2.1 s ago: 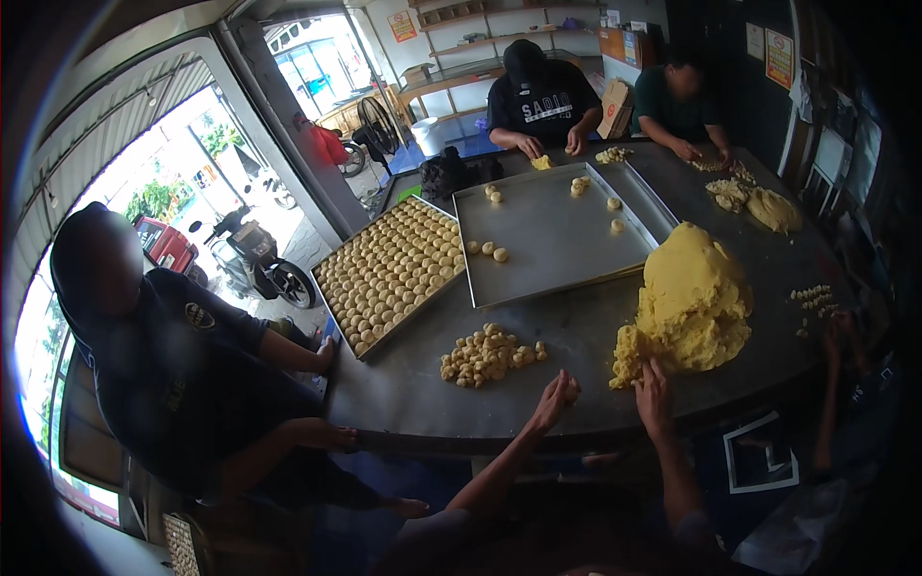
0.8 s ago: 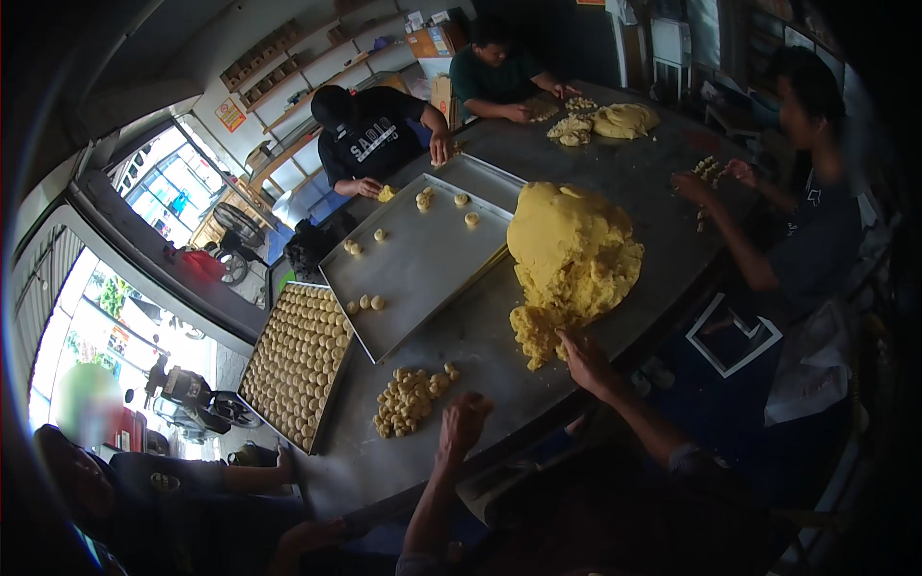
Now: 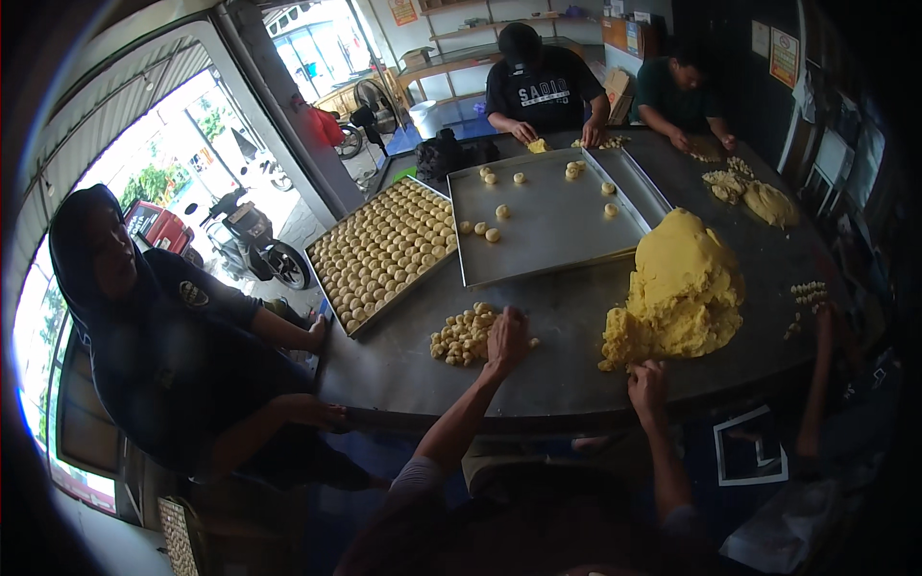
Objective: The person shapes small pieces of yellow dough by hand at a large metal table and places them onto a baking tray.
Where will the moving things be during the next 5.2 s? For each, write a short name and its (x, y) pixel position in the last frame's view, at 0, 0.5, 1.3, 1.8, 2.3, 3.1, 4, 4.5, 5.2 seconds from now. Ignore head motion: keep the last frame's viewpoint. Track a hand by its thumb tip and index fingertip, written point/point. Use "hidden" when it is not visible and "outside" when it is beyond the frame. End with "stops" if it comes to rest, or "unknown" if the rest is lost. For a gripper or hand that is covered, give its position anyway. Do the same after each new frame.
small yellow dough ball: (533, 343) hidden hidden (537, 363) (580, 373) (596, 379) (567, 380) (572, 388) (546, 376)
left hand: (526, 323)/(520, 318) (561, 348)/(550, 338) (556, 354)/(552, 344) (548, 366)/(546, 360) (572, 379)/(570, 371) (590, 394)/(585, 384) (585, 385)/(573, 375) (581, 400)/(575, 391) (553, 381)/(553, 377)
right hand: (635, 376)/(635, 365) (646, 379)/(645, 362) (642, 396)/(645, 373) (646, 386)/(648, 367) (579, 384)/(573, 367) (584, 386)/(588, 359) (637, 373)/(637, 369) (575, 388)/(576, 366) (617, 377)/(619, 366)

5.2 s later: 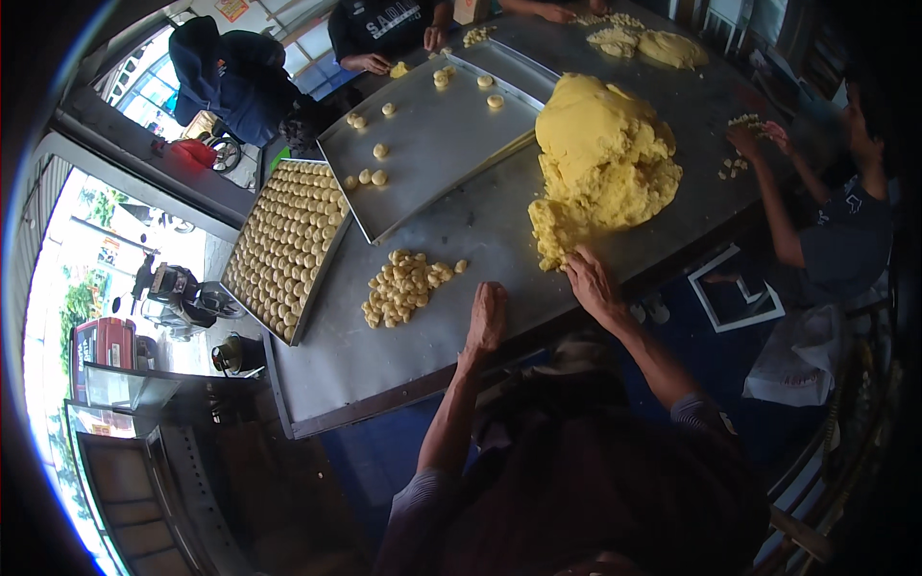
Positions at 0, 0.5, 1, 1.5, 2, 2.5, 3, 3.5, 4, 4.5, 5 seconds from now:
small yellow dough ball: (494, 294) (492, 296) (479, 291) (387, 182) stops
small yellow dough ball: hidden hidden hidden (474, 284) hidden hidden hidden (540, 269) (513, 285) (518, 286) (510, 286)
left hand: (503, 296)/(502, 292) (480, 257)/(476, 258) (481, 294)/(478, 273) (486, 289)/(488, 278) (502, 253)/(485, 242) (500, 263)/(492, 250) (496, 284)/(487, 275) (538, 263)/(534, 256) (523, 291)/(513, 283) (527, 300)/(520, 287) (515, 286)/(513, 288)
right hand: (569, 268)/(566, 256) (576, 252)/(576, 250) (560, 267)/(574, 235) (591, 247)/(594, 228) (592, 257)/(585, 231) (586, 261)/(581, 245) (606, 270)/(596, 241) (554, 271)/(546, 254) (517, 294)/(508, 283) (518, 298)/(510, 270) (515, 275)/(504, 240)

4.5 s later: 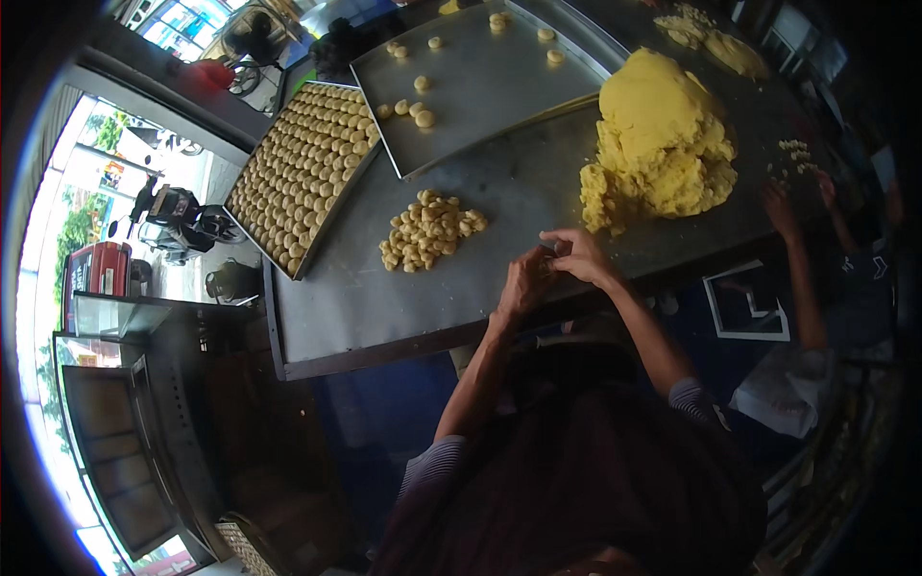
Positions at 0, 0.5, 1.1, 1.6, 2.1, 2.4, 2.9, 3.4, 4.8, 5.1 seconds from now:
small yellow dough ball: (549, 252) (540, 251) (516, 239) (526, 252) (516, 253) (520, 251) (420, 92) stops
small yellow dough ball: hidden hidden hidden hidden hidden hidden hidden (473, 218) (512, 259) (504, 261)
left hand: (558, 269)/(552, 254) (547, 252)/(543, 253) (513, 234)/(525, 228) (536, 259)/(535, 250) (510, 205)/(505, 205) (522, 238)/(522, 226) (462, 230)/(479, 214) (484, 207)/(483, 203) (516, 241)/(505, 231) (507, 248)/(496, 242)
right hand: (547, 265)/(542, 234) (550, 240)/(545, 202) (615, 251)/(605, 223) (610, 248)/(608, 230) (611, 250)/(609, 225) (612, 242)/(625, 212) (608, 242)/(619, 213) (640, 232)/(639, 215) (623, 229)/(625, 234) (613, 254)/(618, 236)

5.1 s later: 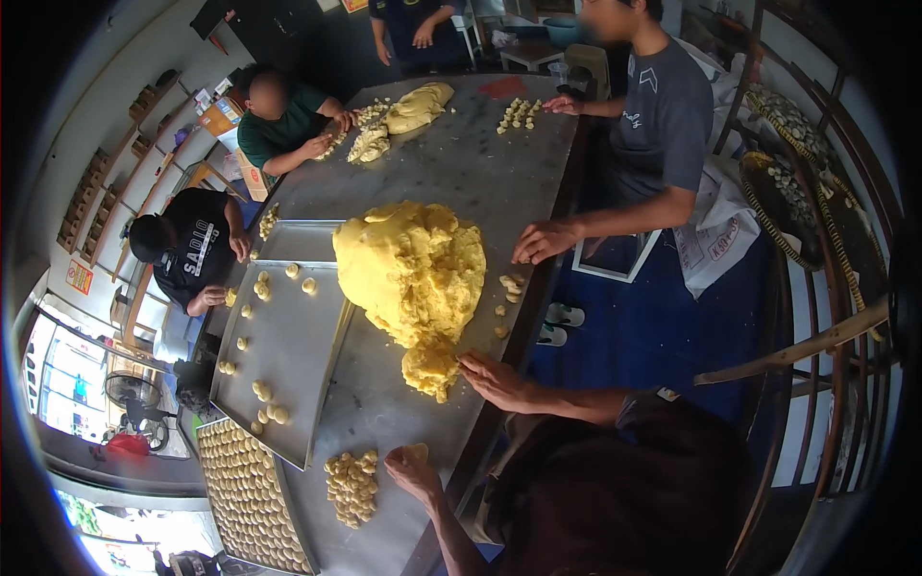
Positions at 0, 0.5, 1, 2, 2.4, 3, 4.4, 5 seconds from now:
small yellow dough ball: (416, 454) (428, 404) (421, 439) (403, 450) (408, 453) (262, 371) stops
left hand: (406, 447)/(398, 449) (417, 418)/(424, 411) (441, 431)/(428, 434) (397, 447)/(408, 444) (401, 450)/(397, 445) (398, 443)/(393, 435) (323, 485)/(325, 484) (345, 488)/(343, 486)
right hand: (471, 376)/(462, 361) (435, 417)/(421, 408) (436, 448)/(434, 447) (443, 390)/(430, 370) (464, 388)/(442, 373) (461, 381)/(442, 365) (454, 379)/(440, 363) (454, 376)/(442, 366)

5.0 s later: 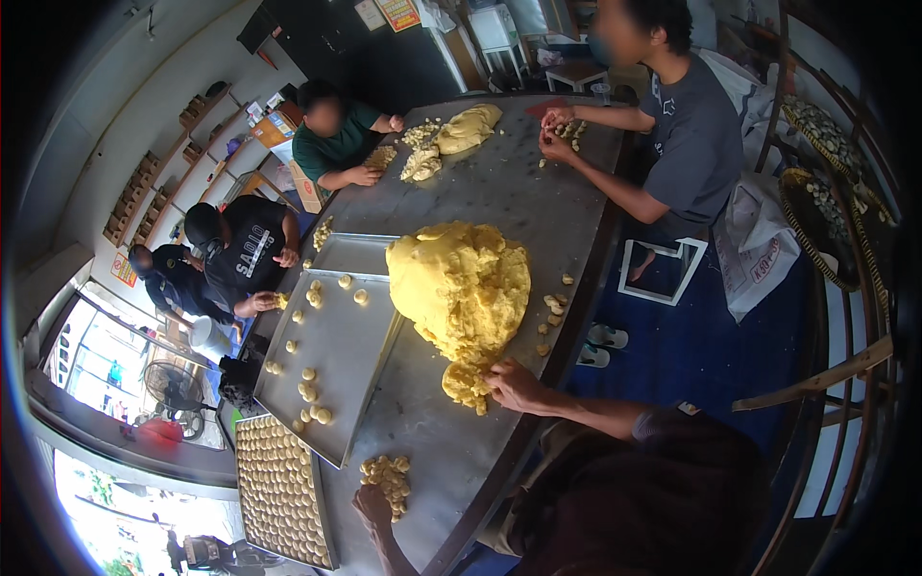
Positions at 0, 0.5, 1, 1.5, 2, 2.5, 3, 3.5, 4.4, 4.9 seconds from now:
small yellow dough ball: hidden hidden (444, 466) (446, 460) (449, 454) (453, 447) (461, 435) (457, 448) (441, 450) (445, 455)
left hand: (378, 490)/(376, 488) (439, 467)/(432, 465) (434, 433)/(420, 432) (437, 432)/(426, 427) (440, 451)/(427, 449) (444, 444)/(442, 440) (471, 432)/(469, 433) (475, 438)/(467, 437) (428, 447)/(445, 439) (448, 449)/(443, 447)
right hand: (495, 391)/(484, 381) (505, 376)/(496, 360) (510, 388)/(506, 385) (521, 371)/(509, 361) (514, 379)/(519, 379) (525, 381)/(508, 371) (469, 439)/(455, 435) (469, 452)/(459, 449) (499, 402)/(486, 388) (489, 393)/(480, 377)

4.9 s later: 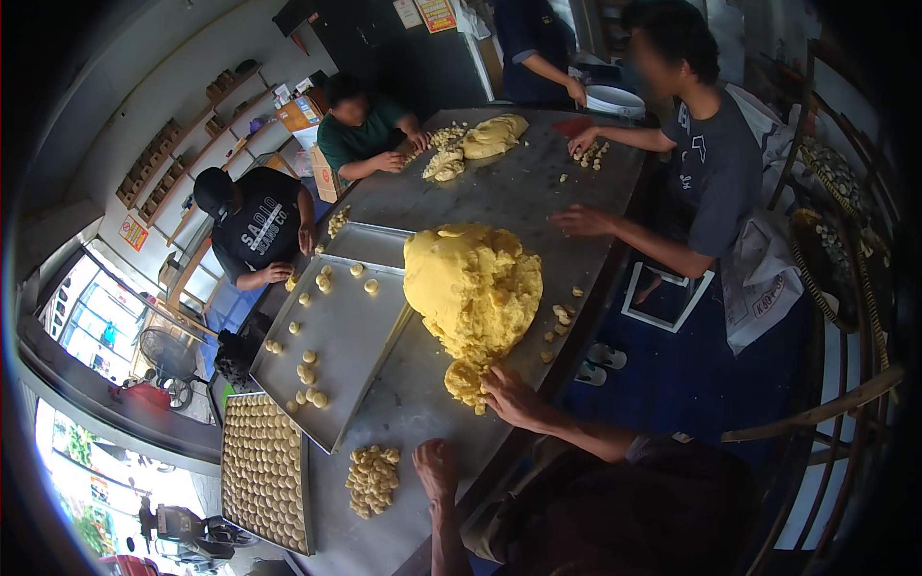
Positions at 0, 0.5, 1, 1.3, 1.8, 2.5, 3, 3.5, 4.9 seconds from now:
small yellow dough ball: (436, 452) (435, 456) (353, 425) hidden hidden hidden hidden hidden hidden
small yellow dough piece: hidden hidden hidden hidden (362, 462) (410, 455) (446, 448) (434, 430) (463, 431)
left hand: (440, 447)/(436, 445) (408, 424)/(402, 426) (388, 448)/(366, 437) (406, 457)/(402, 442) (366, 459)/(367, 457) (438, 453)/(432, 446) (435, 411)/(415, 407) (442, 422)/(425, 415) (473, 431)/(467, 427)
right hand: (487, 395)/(480, 378) (486, 388)/(481, 373) (502, 382)/(490, 366) (510, 384)/(498, 367) (511, 383)/(495, 374) (515, 384)/(504, 370) (521, 364)/(508, 356) (527, 371)/(516, 359) (477, 428)/(459, 426)

